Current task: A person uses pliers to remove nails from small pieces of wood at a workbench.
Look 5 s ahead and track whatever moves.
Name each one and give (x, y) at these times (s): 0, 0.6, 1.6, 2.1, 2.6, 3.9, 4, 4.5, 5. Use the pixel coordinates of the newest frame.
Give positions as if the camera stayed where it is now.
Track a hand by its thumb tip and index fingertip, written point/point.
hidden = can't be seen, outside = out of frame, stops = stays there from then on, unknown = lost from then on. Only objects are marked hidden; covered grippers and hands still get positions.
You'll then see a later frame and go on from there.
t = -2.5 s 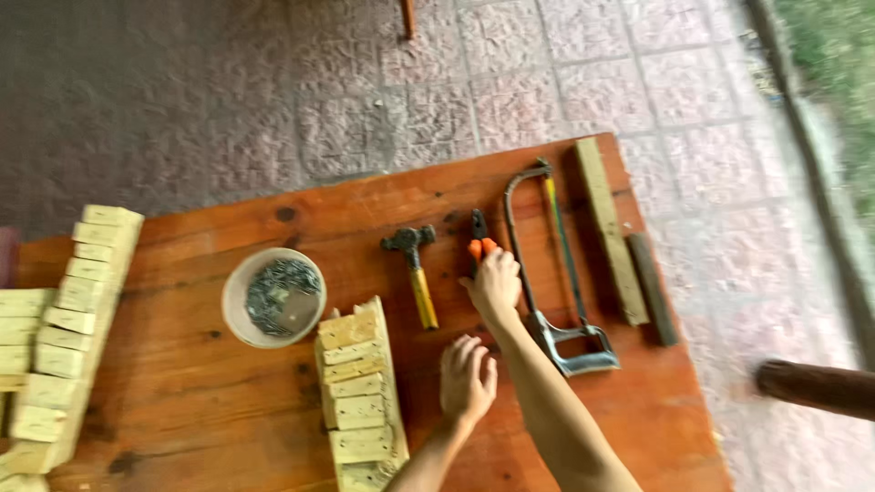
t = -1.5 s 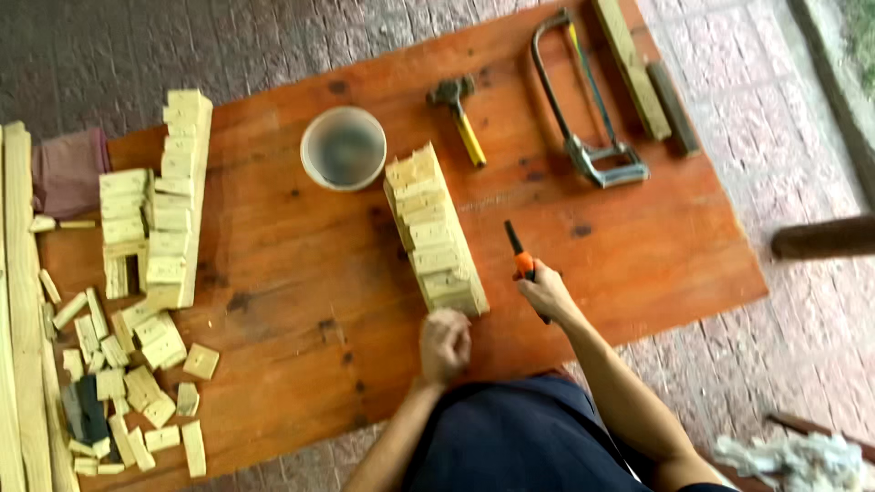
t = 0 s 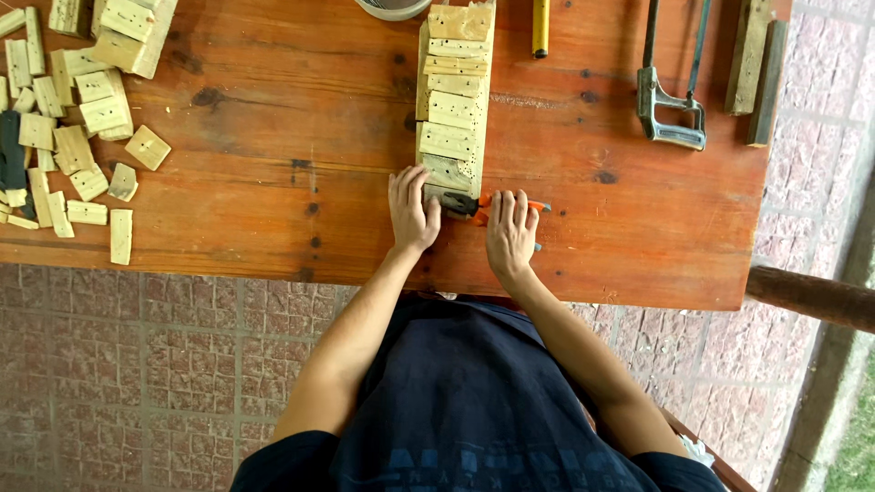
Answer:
orange-handled pliers: (483, 209) (479, 216) (479, 216) (481, 218) (487, 211) (455, 194) (449, 183) (448, 153) (472, 163)
small metal nail: hidden hidden hidden hidden hidden (403, 122) (403, 108) (379, 2) hidden
left hand: (435, 195)/(430, 173) (423, 170)/(422, 152) (425, 169)/(420, 154) (427, 169)/(423, 155) (426, 169)/(421, 156) (401, 126)/(406, 127) (395, 111)/(398, 111) (375, 8)/(375, 5) (381, 56)/(383, 53)
right hand: (503, 219)/(498, 194) (493, 218)/(496, 202) (494, 220)/(497, 201) (495, 235)/(494, 205) (497, 237)/(498, 209) (443, 214)/(440, 195) (439, 203)/(434, 182) (445, 172)/(434, 150) (463, 187)/(457, 159)

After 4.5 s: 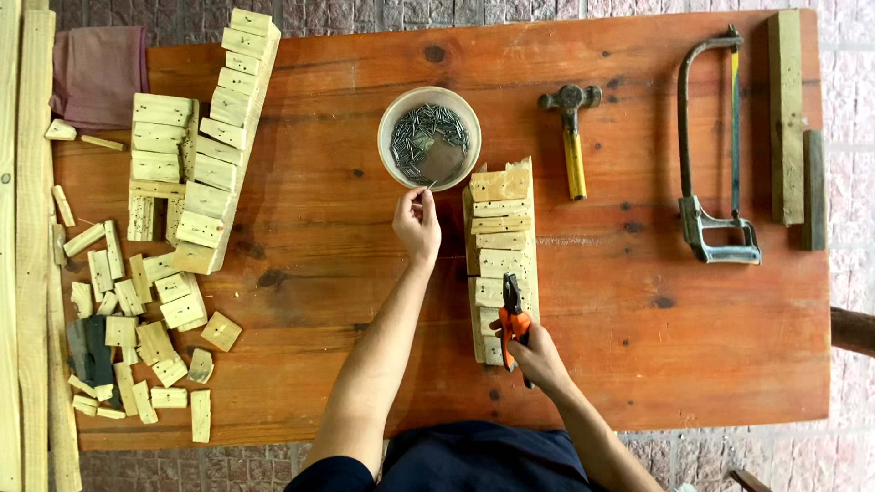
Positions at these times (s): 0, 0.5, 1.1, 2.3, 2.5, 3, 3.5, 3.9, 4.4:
orange-handled pliers: (514, 324) (539, 329) (528, 362) (523, 364) (522, 366) (521, 360) (528, 363) (535, 359) (527, 346)
left hand: (425, 193)/(424, 190) (437, 240)/(439, 237) (500, 374)/(483, 330) (499, 369)/(474, 313) (498, 370)/(474, 315) (500, 369)/(474, 315) (500, 368)/(474, 313) (522, 355)/(515, 338) (515, 326)/(514, 326)
right hand: (515, 346)/(499, 320) (533, 355)/(523, 325) (536, 393)/(538, 354) (537, 378)/(528, 346) (541, 375)/(527, 343) (534, 377)/(521, 340) (540, 390)/(520, 343) (534, 395)/(525, 358) (529, 379)/(520, 349)

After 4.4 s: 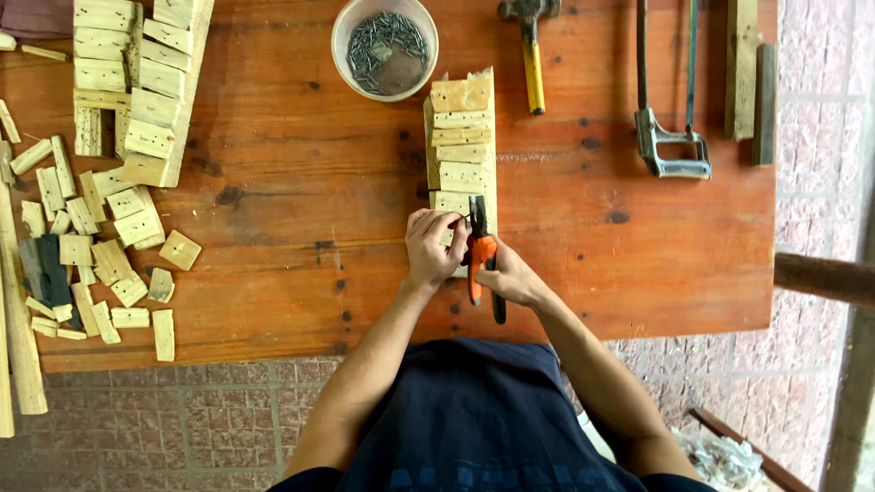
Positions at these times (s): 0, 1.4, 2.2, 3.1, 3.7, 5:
orange-handled pliers: (481, 251) (528, 253) (568, 231) stops
small grayish wooden slat: (464, 263) (464, 263) (464, 263) (455, 269) (306, 316) (267, 314)
left hand: (464, 220)/(463, 220) (405, 140)/(404, 138) (471, 281)/(458, 264) (441, 285)/(426, 271) (306, 340)/(309, 333) (480, 274)/(480, 270)
right hand: (481, 278)/(474, 252) (520, 272)/(513, 249) (555, 248)/(584, 226) (478, 285)/(477, 269) (323, 307)/(304, 296) (484, 284)/(481, 276)

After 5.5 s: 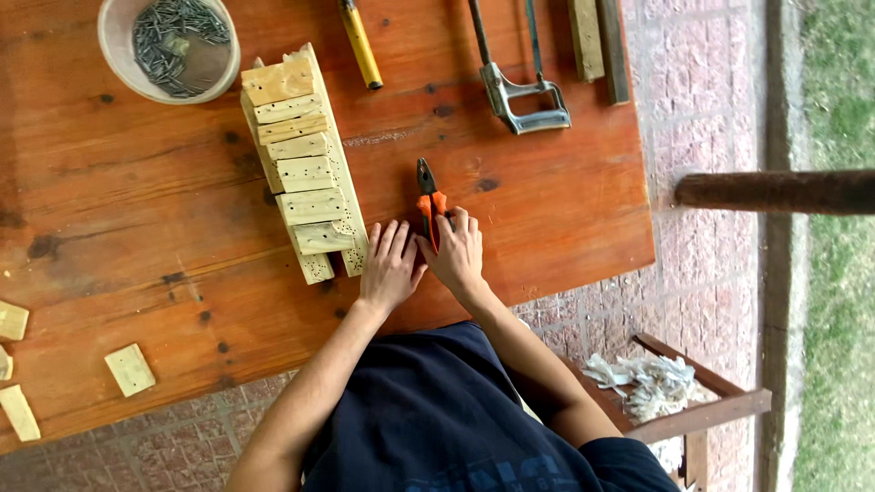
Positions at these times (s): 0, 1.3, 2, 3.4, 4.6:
orange-handled pliers: (432, 206) (366, 252) (359, 255) (362, 251) (368, 271)
left hand: (424, 262)/(416, 235) (306, 249)/(274, 218) (316, 237)/(306, 209) (316, 236)/(304, 209) (340, 253)/(336, 248)
right hand: (421, 240)/(440, 220) (358, 282)/(367, 267) (355, 276)/(358, 233) (351, 265)/(359, 224) (350, 298)/(341, 258)

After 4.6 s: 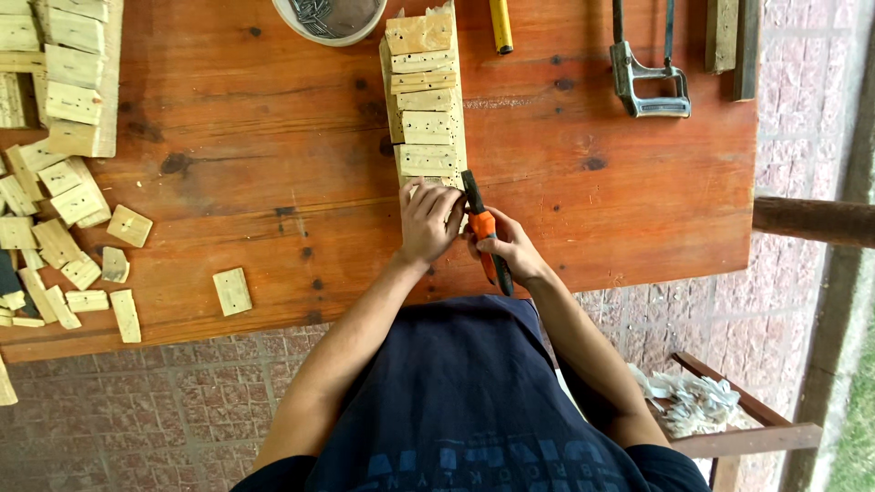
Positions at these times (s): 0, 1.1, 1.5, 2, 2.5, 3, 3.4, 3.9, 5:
orange-handled pliers: (483, 225) (483, 210) (491, 189) (487, 194) (447, 201) (448, 201) (444, 201) (444, 203) (434, 213)
small metal nail: hidden (361, 77) (320, 32) hidden hidden hidden hidden hidden hidden
left hand: (467, 202)/(463, 196) (361, 85)/(361, 85) (324, 28)/(334, 43) (394, 157)/(392, 155) (419, 202)/(400, 176) (417, 206)/(396, 172) (417, 203)/(393, 168) (416, 207)/(394, 167) (410, 199)/(394, 176)
right hand: (472, 246)/(464, 207) (468, 211)/(460, 209) (483, 199)/(477, 185) (486, 216)/(481, 174) (458, 223)/(450, 183) (456, 219)/(437, 184) (452, 222)/(434, 181) (446, 223)/(446, 176) (444, 248)/(446, 192)

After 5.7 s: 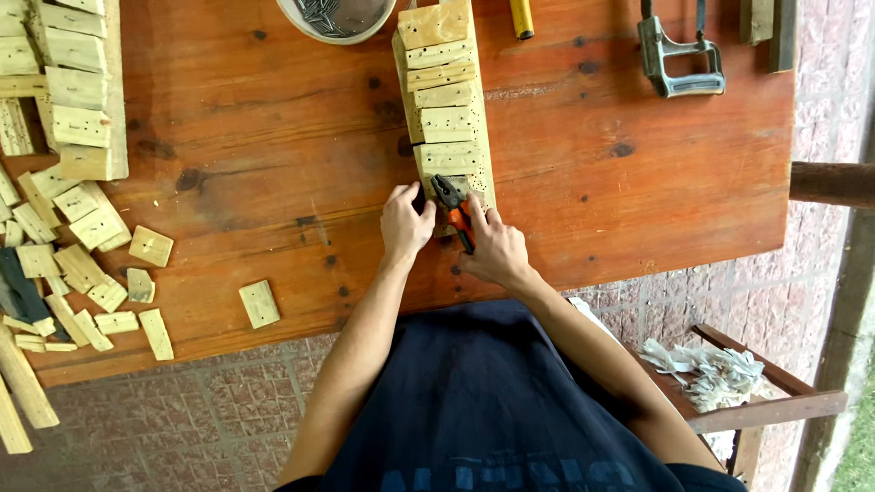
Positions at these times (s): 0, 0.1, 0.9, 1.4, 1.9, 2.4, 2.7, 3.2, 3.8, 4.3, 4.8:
orange-handled pliers: (458, 213) (460, 213) (460, 214) (461, 219) (458, 220) (459, 217) (458, 225) (480, 221) (486, 229) (480, 207) (478, 175)
small metal nail: hidden hidden hidden hidden hidden hidden hidden hidden (471, 177) (442, 167) (389, 93)
left hand: (430, 203)/(418, 183) (429, 203)/(418, 182) (431, 203)/(418, 184) (432, 205)/(420, 185) (432, 203)/(419, 185) (430, 204)/(418, 185) (431, 206)/(418, 187) (436, 203)/(420, 186) (475, 194)/(474, 190) (451, 160)/(452, 162) (381, 99)/(386, 96)
right hand: (468, 257)/(471, 192) (469, 256)/(471, 192) (467, 258)/(474, 194) (470, 262)/(473, 196) (468, 269)/(474, 200) (466, 261)/(475, 198) (460, 266)/(473, 202) (479, 263)/(476, 203) (488, 276)/(476, 229) (484, 247)/(470, 223) (477, 208)/(463, 188)

